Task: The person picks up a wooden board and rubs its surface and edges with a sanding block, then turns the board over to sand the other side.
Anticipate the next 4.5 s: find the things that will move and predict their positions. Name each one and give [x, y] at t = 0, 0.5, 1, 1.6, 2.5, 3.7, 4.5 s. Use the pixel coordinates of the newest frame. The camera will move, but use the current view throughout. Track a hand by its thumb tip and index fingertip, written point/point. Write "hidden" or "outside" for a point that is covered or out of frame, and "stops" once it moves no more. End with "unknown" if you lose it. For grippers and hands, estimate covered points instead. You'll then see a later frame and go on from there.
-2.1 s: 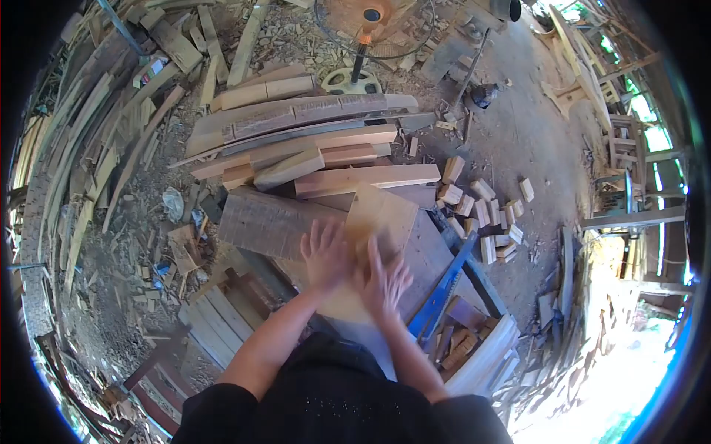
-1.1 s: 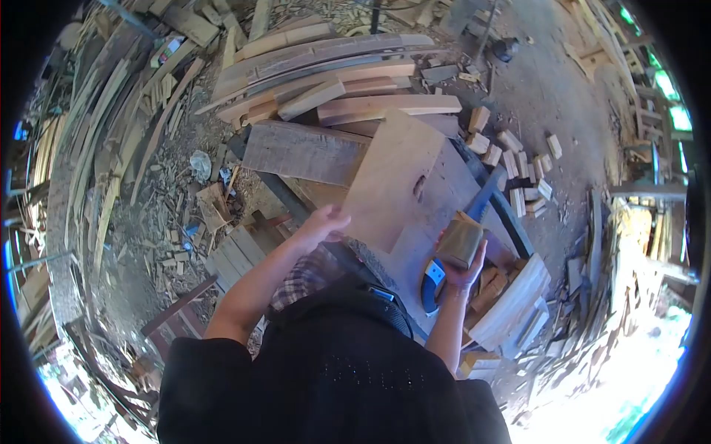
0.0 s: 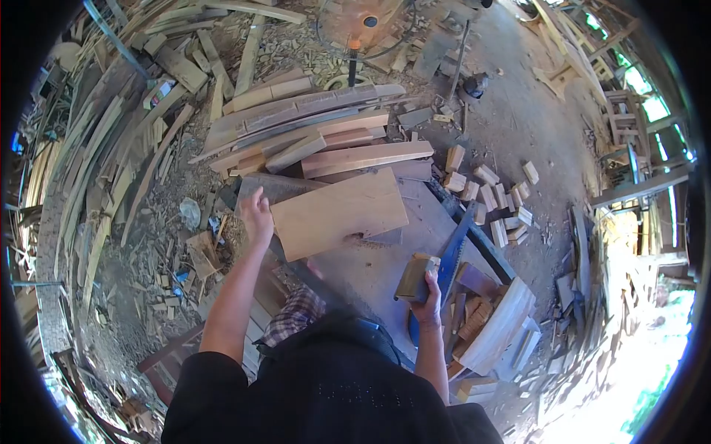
sanding block with sandpaper: [419, 277] [419, 268] [412, 241] [416, 179] [416, 177] [412, 231] [432, 244]
left hand: [272, 202]/[261, 186] [378, 210]/[357, 178] [385, 209]/[374, 188] [383, 207]/[373, 191] stops
right hand: [430, 273]/[422, 264] [428, 262]/[431, 250] [396, 245]/[422, 222] [400, 196]/[421, 175] [399, 201]/[420, 177] [411, 234]/[420, 214] [440, 241]/[435, 229]

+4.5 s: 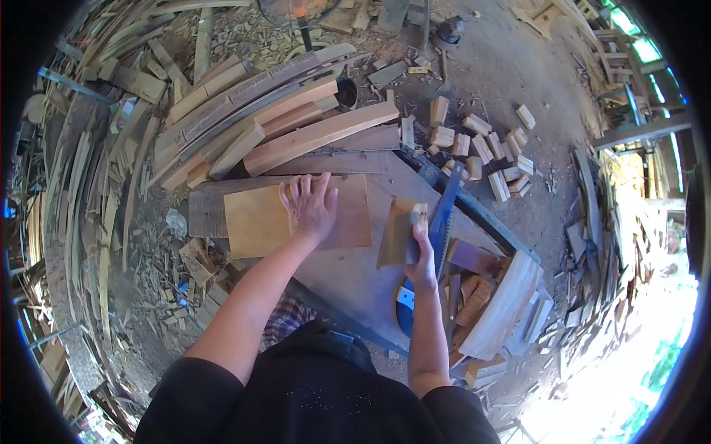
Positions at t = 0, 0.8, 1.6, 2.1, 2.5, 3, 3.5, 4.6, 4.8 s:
light rectangular wooden board: [298, 215] [287, 228] [289, 227] [286, 215] [284, 216] [288, 214] stops
sanding block with sandpaper: [404, 231] [392, 244] [397, 235] [362, 203] [363, 184] [362, 215] [362, 236] [354, 161] [361, 233]
left hand: [335, 193]/[326, 175] [392, 246]/[383, 212] [334, 204]/[319, 181] [326, 194]/[319, 175] [321, 194]/[317, 177] stops
right hand: [413, 228]/[408, 210] [403, 253]/[413, 220] [372, 253]/[403, 222] [343, 220]/[360, 185] [345, 208]/[361, 170] [345, 227]/[359, 189] [347, 249]/[358, 211] [339, 192]/[353, 154] [345, 243]/[357, 206]

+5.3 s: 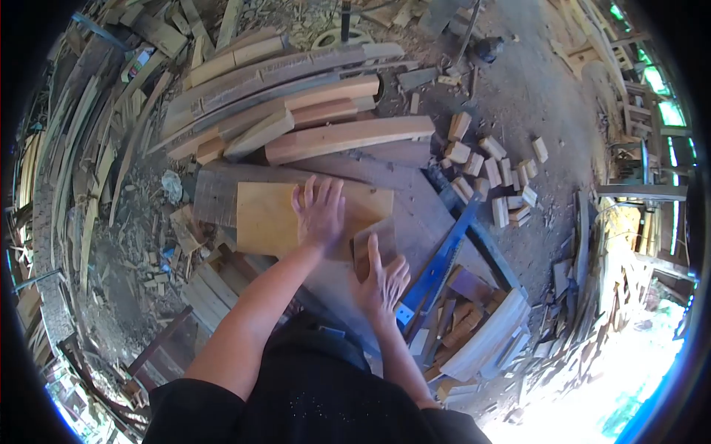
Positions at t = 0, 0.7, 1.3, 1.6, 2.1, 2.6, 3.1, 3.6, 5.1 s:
light rectangular wooden board: [314, 221] [316, 224] [315, 221] [317, 223] [316, 222] [316, 222] [318, 221] [321, 219] [297, 224]
sanding block with sandpaper: [374, 248] [375, 168] [377, 252] [378, 189] [376, 219] [425, 207] [400, 235] [397, 252] [411, 295]
left hand: [340, 200]/[338, 180] [340, 204]/[341, 184] [339, 200]/[339, 181] [339, 201]/[340, 183] [344, 201]/[343, 182] [365, 217]/[350, 180] [366, 218]/[352, 181] [366, 219]/[352, 182] [360, 288]/[382, 257]
right hand: [355, 257]/[375, 222] [353, 191]/[376, 155] [357, 258]/[376, 225] [359, 218]/[380, 182] [361, 239]/[376, 203] [418, 207]/[436, 181] [397, 237]/[411, 207] [393, 252]/[407, 222] [418, 298]/[424, 280]

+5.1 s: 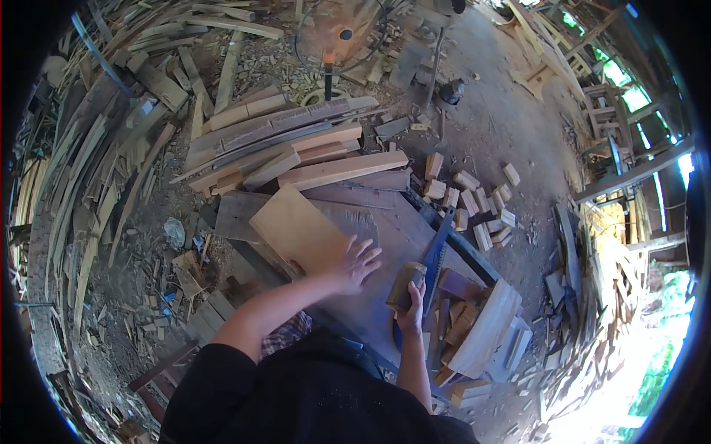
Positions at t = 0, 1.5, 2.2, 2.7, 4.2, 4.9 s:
light rectangular wooden board: [307, 236] [330, 223] [325, 220] [328, 218] [324, 215] [320, 215]
sanding block with sandpaper: [407, 286] [377, 256] [335, 216] [332, 189] [335, 221] [336, 205]
left hand: [363, 289]/[378, 257] [309, 258]/[306, 260] [308, 251]/[306, 252] [311, 252]/[306, 253] [303, 209]/[294, 190] [303, 210]/[292, 190]
right hand: [413, 285]/[415, 273] [359, 274]/[383, 245] [323, 231]/[330, 200] [325, 209]/[329, 179] [321, 236]/[329, 201] [324, 219]/[331, 187]

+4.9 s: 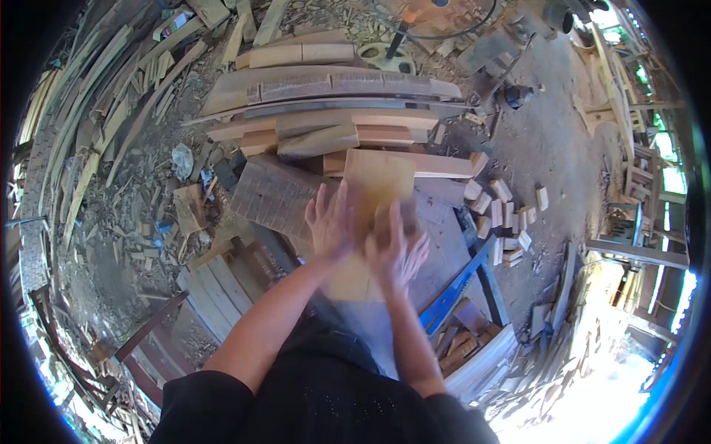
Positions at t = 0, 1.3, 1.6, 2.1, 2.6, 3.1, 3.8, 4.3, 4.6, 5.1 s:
sanding block with sandpaper: [394, 223] [398, 239] [403, 156] [411, 159] [402, 154] [402, 162] [398, 228] [403, 180] [405, 192] [404, 209]
right hand: [373, 233]/[396, 202] [376, 248]/[399, 216] [382, 182]/[407, 147] [387, 190]/[414, 158] [381, 178]/[406, 145] [382, 177]/[407, 146] [374, 242]/[401, 210] [382, 201]/[407, 166] [381, 213]/[408, 181] [382, 226]/[408, 193]

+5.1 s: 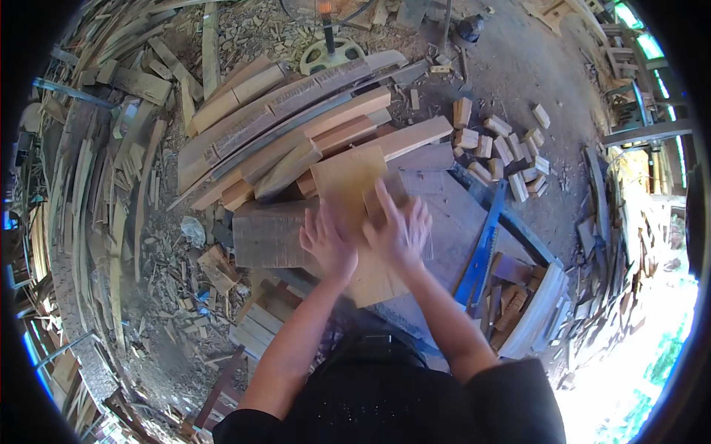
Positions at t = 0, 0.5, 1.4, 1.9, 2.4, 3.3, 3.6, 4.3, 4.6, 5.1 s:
sanding block with sandpaper: [386, 200] [391, 201] [407, 249] [405, 247] [402, 247] [383, 189] [380, 179] [372, 173] [379, 201] [385, 213]
right hand: [372, 225]/[381, 183] [376, 225]/[386, 184] [384, 263]/[393, 225] [381, 267]/[390, 228] [379, 266]/[389, 226] [371, 216]/[380, 176] [367, 211]/[378, 168] [362, 212]/[371, 169] [365, 225]/[374, 184] [370, 236]/[380, 195]

